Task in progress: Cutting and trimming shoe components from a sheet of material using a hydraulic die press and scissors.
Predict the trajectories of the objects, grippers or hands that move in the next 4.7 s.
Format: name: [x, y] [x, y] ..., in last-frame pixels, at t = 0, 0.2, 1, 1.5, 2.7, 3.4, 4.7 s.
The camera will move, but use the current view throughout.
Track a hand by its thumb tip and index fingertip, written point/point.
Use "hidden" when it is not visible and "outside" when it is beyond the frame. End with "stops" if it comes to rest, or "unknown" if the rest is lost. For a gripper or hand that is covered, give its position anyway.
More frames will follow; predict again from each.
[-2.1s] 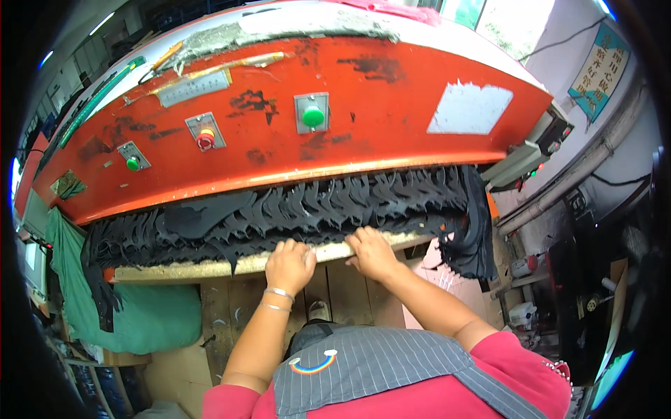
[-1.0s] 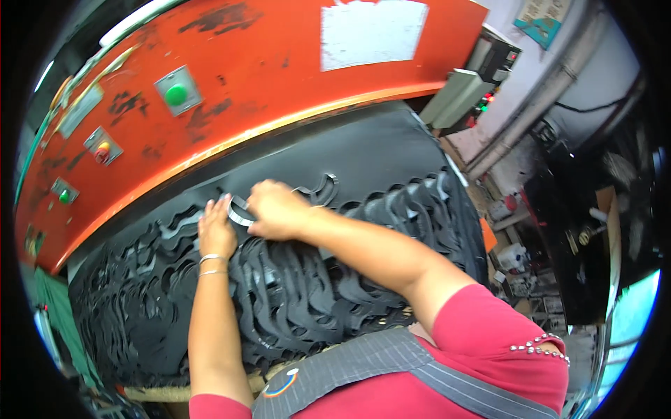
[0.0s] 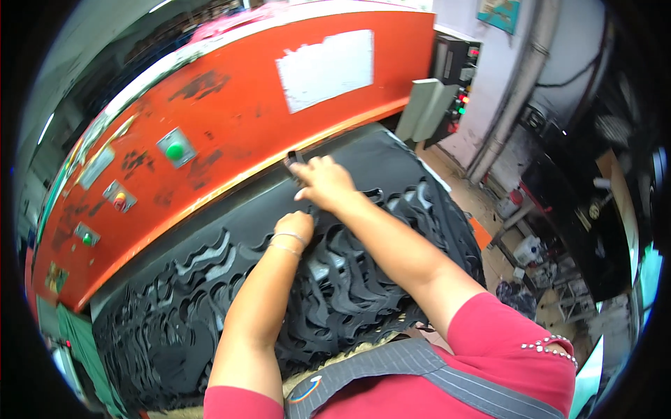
curved steel cutting die: [325, 189] [341, 190] [343, 193] [339, 192] [302, 193] [263, 302] [272, 215]
left hand: [305, 227]/[304, 226] [303, 222]/[301, 218] [304, 227]/[299, 224] [313, 229]/[299, 224] [288, 259]/[285, 244] [232, 296]/[237, 276] [237, 243]/[234, 231]
right hand: [301, 196]/[299, 165] [307, 196]/[311, 178] [311, 195]/[315, 179] [307, 195]/[310, 180] [311, 211]/[307, 186] [295, 326]/[278, 313] [309, 211]/[304, 174]

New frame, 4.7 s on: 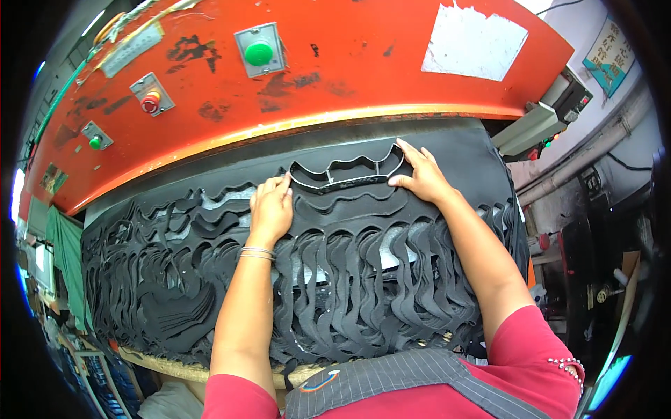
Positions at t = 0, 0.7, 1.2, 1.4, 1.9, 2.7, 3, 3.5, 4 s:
curved steel cutting die: [349, 175] [349, 176] hidden hidden hidden hidden [340, 184] [353, 184] [508, 166]
layered black sheet with cutouts: [309, 251] [309, 251] [309, 251] [309, 251] [379, 255] [307, 264] [293, 246] stops
sliding cutting board with yellowish edge: [294, 375] [294, 375] [294, 375] [294, 375] [296, 332] [305, 354] [296, 367] stops
left hand: [288, 193]/[288, 176] [290, 191]/[288, 176] [78, 268]/[75, 257] [54, 272]/[50, 275] [219, 384]/[213, 373] [295, 385]/[288, 374] [282, 204]/[283, 187] [282, 194]/[285, 169] [326, 185]/[322, 171]
right hand: [391, 184]/[398, 140] [390, 186]/[400, 146] [248, 252]/[263, 208] [231, 247]/[257, 233] [323, 392]/[332, 373] [373, 395]/[361, 375] [327, 206]/[325, 177] [328, 212]/[326, 190] [558, 164]/[541, 145]

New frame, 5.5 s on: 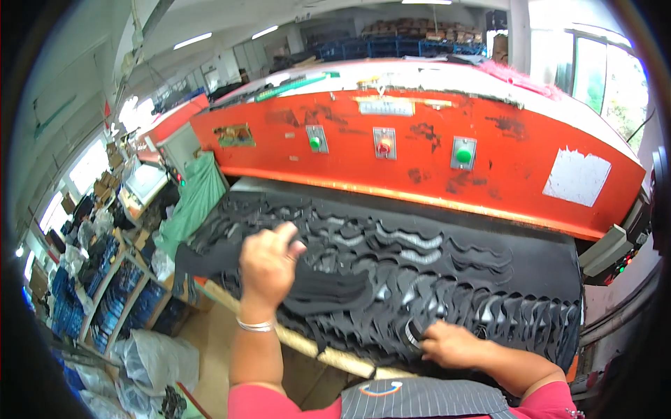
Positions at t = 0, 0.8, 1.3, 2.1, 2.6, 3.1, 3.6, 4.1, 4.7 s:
orange-handled scissors: hidden hidden [384, 71] [487, 246] [419, 238] [422, 235] [397, 230] [388, 236] [392, 233]
bunch of wavy black cut pieces: [236, 260] [297, 288] [302, 269] [302, 269] hidden hidden hidden hidden hidden
wavy black cut piece: hidden hidden hidden [395, 233] [391, 236] [365, 237] [366, 257] [366, 262] [371, 261]
left hand: [297, 249]/[287, 233] [319, 298]/[315, 282] [305, 250]/[302, 235] [407, 250]/[406, 241] [380, 240]/[381, 234] [356, 258]/[357, 251] [376, 250]/[371, 250] [369, 236]/[361, 242] [369, 236]/[364, 236]
right hand: [426, 360]/[428, 350] [339, 76]/[356, 69] [356, 72]/[356, 64] [480, 256]/[491, 246] [423, 246]/[434, 243] [422, 243]/[437, 240] [388, 227]/[413, 248] [382, 235]/[402, 251] [386, 231]/[406, 249]

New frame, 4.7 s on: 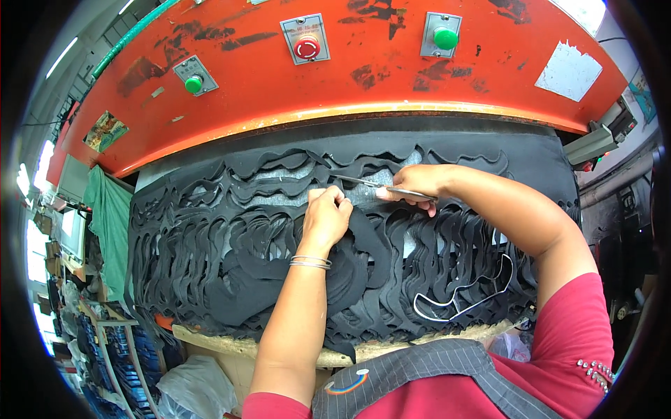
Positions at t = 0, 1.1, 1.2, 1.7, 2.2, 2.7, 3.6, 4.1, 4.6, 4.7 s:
orange-handled scissors: [382, 188] [391, 217] [390, 230] [413, 208] [402, 215] [381, 213] [378, 208] [407, 248] [549, 195] [578, 182]
wavy black cut piece: [364, 236] [366, 241] [372, 242] [361, 227] [359, 229] [359, 232] [357, 230] [62, 290] [340, 303] hidden
left hand: [346, 201]/[339, 203] [337, 196]/[312, 189] [349, 202]/[300, 190] [347, 202]/[344, 201] [343, 202]/[343, 201] [341, 206]/[345, 201] [340, 206]/[341, 197] [82, 275]/[79, 269] [312, 286]/[301, 270] [412, 233]/[405, 222]
right hand: [376, 193]/[410, 205] [397, 239]/[415, 210] [395, 250]/[413, 220] [420, 211]/[437, 240] [403, 204]/[416, 245] [378, 213]/[401, 240] [379, 204]/[396, 235] [414, 256]/[428, 269] [560, 206]/[548, 219] [583, 195]/[572, 207]

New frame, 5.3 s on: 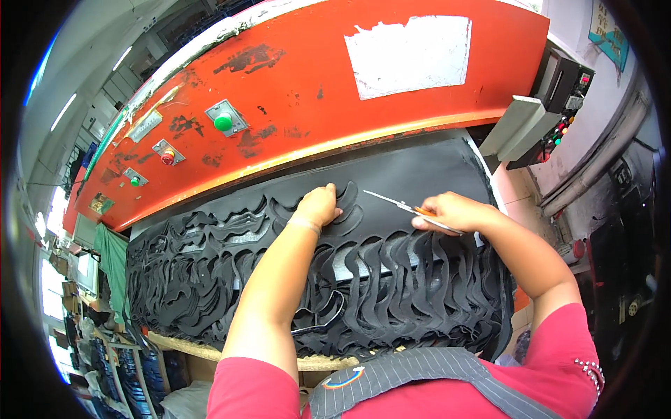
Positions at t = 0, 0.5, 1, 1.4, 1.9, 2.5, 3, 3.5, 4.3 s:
orange-handled scissors: [413, 211] [388, 198] [386, 201] [338, 202] [331, 209] [323, 216] [331, 220] [309, 233] [296, 238]
wavy black cut piece: [315, 207] [312, 204] [288, 180] [290, 191] [279, 227] [292, 237] [298, 250] [295, 254] [297, 259]
left hand: [340, 211]/[330, 195] [336, 212]/[331, 199] [294, 176]/[293, 176] [288, 191]/[290, 187] [255, 236]/[256, 235] [289, 214]/[279, 217] [284, 226]/[284, 238] [278, 230]/[277, 239] [280, 238]/[287, 235]
right hand: [413, 226]/[431, 221] [383, 215]/[407, 201] [381, 220]/[404, 202] [345, 220]/[364, 196] [332, 226]/[358, 204] [324, 238]/[343, 213] [324, 233]/[350, 217] [301, 215]/[327, 258] [284, 233]/[315, 265]

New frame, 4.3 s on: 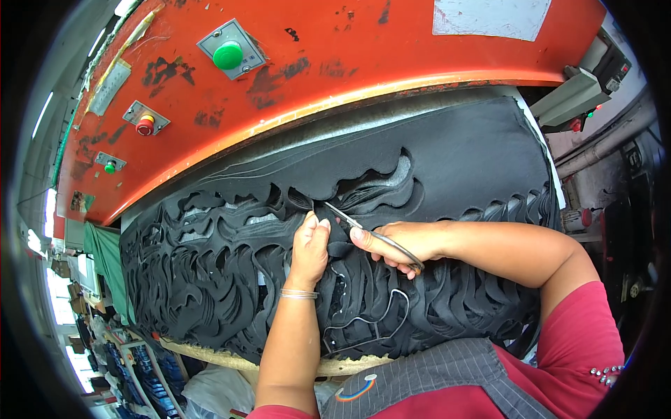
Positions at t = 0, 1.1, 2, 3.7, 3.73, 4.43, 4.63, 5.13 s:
orange-handled scissors: [363, 230] [375, 227] [473, 172] [381, 208] [380, 206] [378, 221] [379, 218] [376, 204]
wavy black cut piece: [335, 239] [310, 250] hidden hidden hidden hidden hidden hidden
wavy black cut piece: hidden hidden [364, 214] [394, 168] [392, 165] [403, 169] [405, 165] [399, 159]
left hand: [325, 223]/[334, 217] [302, 231]/[316, 221] [259, 268]/[258, 265] [383, 177]/[375, 178] [383, 177]/[375, 178] [394, 182]/[383, 182] [395, 181]/[386, 181] [393, 169]/[383, 170]
right hand: [352, 229]/[388, 263] [362, 231]/[394, 253] [483, 167]/[470, 202] [380, 227]/[410, 210] [378, 225]/[410, 210] [390, 260]/[410, 214] [389, 252]/[408, 216] [374, 219]/[417, 214]

